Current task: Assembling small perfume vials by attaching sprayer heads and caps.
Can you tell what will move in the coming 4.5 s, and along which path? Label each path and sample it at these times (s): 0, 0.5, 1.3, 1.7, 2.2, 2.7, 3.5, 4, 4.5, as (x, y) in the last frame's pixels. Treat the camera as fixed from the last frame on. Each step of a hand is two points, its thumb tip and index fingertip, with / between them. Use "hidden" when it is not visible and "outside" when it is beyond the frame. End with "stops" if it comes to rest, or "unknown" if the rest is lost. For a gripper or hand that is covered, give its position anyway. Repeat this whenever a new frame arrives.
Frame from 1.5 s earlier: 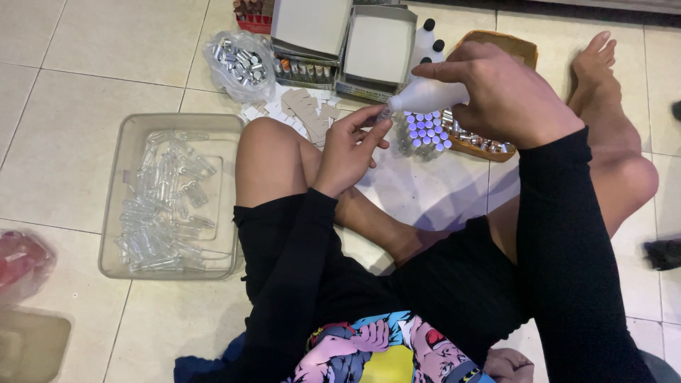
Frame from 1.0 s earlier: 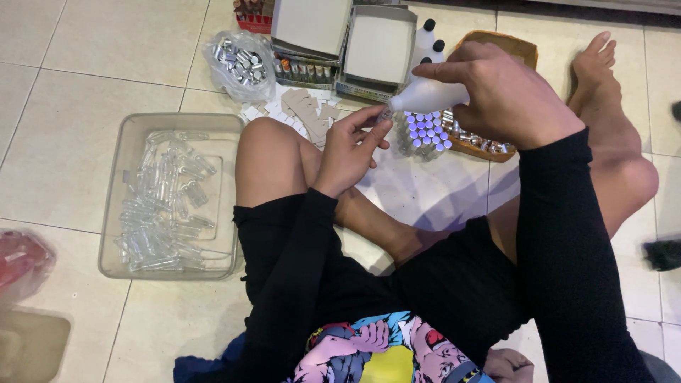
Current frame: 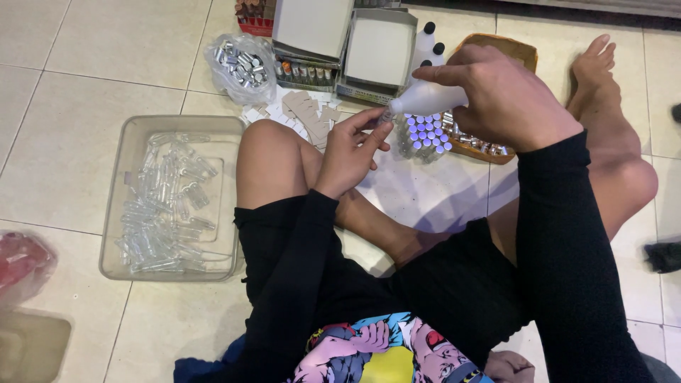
right hand: (467, 110)/(419, 71) (468, 109)/(419, 72) (468, 111)/(420, 72) (468, 110)/(419, 73) (469, 109)/(419, 73) (468, 110)/(419, 72) (468, 111)/(419, 72) (466, 113)/(419, 72) (437, 125)/(428, 78)

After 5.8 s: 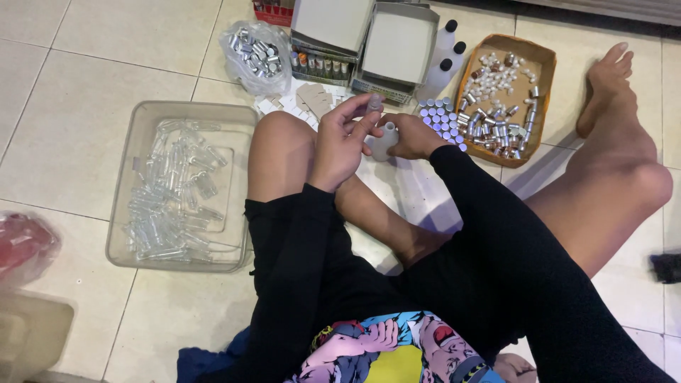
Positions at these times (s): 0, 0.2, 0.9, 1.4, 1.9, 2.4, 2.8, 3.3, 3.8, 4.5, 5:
small clear glass vial: (375, 106) (376, 106) (403, 102) (420, 99) (422, 105) (416, 108) (405, 112) (389, 110) (393, 114) stops
small white plastic vial insert: hidden hidden hidden hidden hidden hidden (514, 44) (442, 81) (411, 99) (409, 111) (408, 113)
left hand: (377, 113)/(379, 96) (378, 114)/(380, 97) (408, 110)/(409, 96) (425, 106)/(424, 93) (426, 112)/(424, 101) (421, 117)/(419, 103) (410, 119)/(412, 105) (393, 120)/(396, 105) (389, 121)/(399, 109) (391, 122)/(401, 111) (395, 123)/(400, 108)
right hand: (389, 151)/(378, 125) (388, 152)/(378, 126) (477, 102)/(466, 90) (522, 117)/(525, 117) (512, 106)/(516, 112) (518, 98)/(519, 102) (523, 49)/(515, 51) (436, 73)/(434, 71) (412, 101)/(413, 92) (412, 114)/(414, 106) (415, 114)/(422, 113)

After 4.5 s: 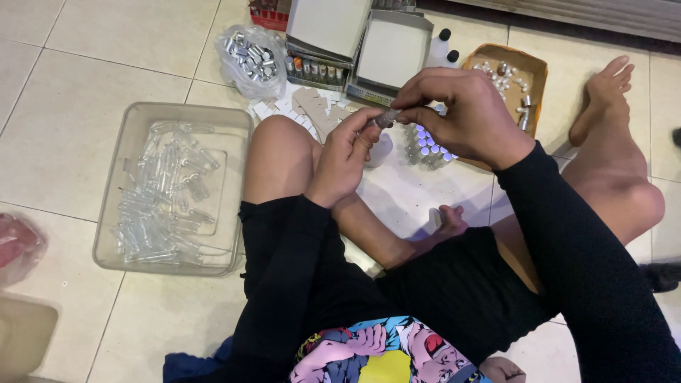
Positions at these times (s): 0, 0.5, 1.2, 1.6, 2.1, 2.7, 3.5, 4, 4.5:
small clear glass vial: (382, 121) (380, 123) (384, 126) (383, 129) (390, 114) (401, 153) (418, 184) stops
small white plastic vial insert: (393, 114) (393, 116) (395, 124) (394, 128) (401, 106) (407, 141) (419, 179) stops
clear plastic bag of silver caps: (252, 61) (252, 61) (252, 61) (252, 61) (252, 61) (252, 61) (250, 41) (255, 50) (273, 49)
left hand: (376, 125)/(387, 114) (380, 127)/(386, 112) (373, 133)/(385, 117) (372, 136)/(388, 119) (390, 123)/(393, 109) (289, 101)/(291, 101) (246, 65)/(246, 70) (241, 46)/(228, 55) (256, 42)/(244, 41)
right hand: (396, 118)/(398, 109) (400, 118)/(406, 116) (403, 125)/(404, 124) (405, 124)/(402, 129) (392, 127)/(392, 95) (400, 165)/(395, 147) (418, 193)/(413, 184) (417, 193)/(412, 183) (427, 193)/(417, 186)

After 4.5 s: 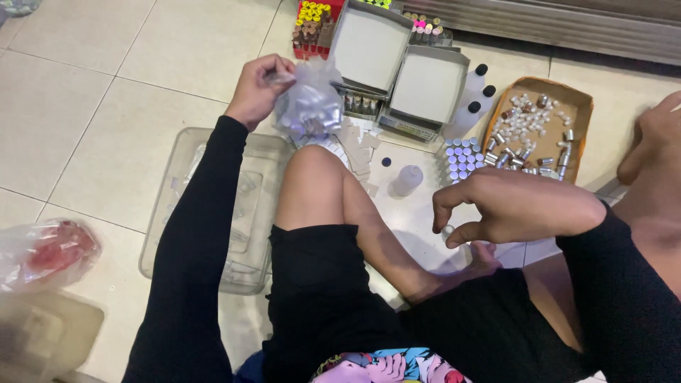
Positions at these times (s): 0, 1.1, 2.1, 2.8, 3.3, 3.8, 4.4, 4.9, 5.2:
small clear glass vial: (448, 233) (453, 213) (465, 158) (447, 179) (453, 150) (445, 154) (427, 151) (425, 150) (425, 144)
small white plastic vial insert: (448, 229) (447, 205) (456, 154) (427, 179) (431, 150) hidden hidden hidden hidden
clear plastic bag of silver caps: (311, 104) (335, 130) (319, 137) stops
silver metal cap: hidden hidden hidden (370, 116) (406, 146) (411, 155) (403, 150) (404, 149) (397, 144)
left hand: (296, 81)/(285, 82) (324, 132)/(332, 126) (332, 136)/(333, 129) (378, 119)/(364, 104) (420, 152)/(415, 134) (428, 165)/(415, 148) (418, 159)/(406, 142) (420, 155)/(408, 137) (411, 148)/(400, 133)
right hand: (455, 242)/(444, 234) (448, 224)/(452, 210) (457, 161)/(451, 164) (432, 189)/(434, 174) (442, 162)/(442, 141) (431, 168)/(436, 148) (435, 138)/(421, 132) (432, 145)/(433, 149) (425, 163)/(428, 133)

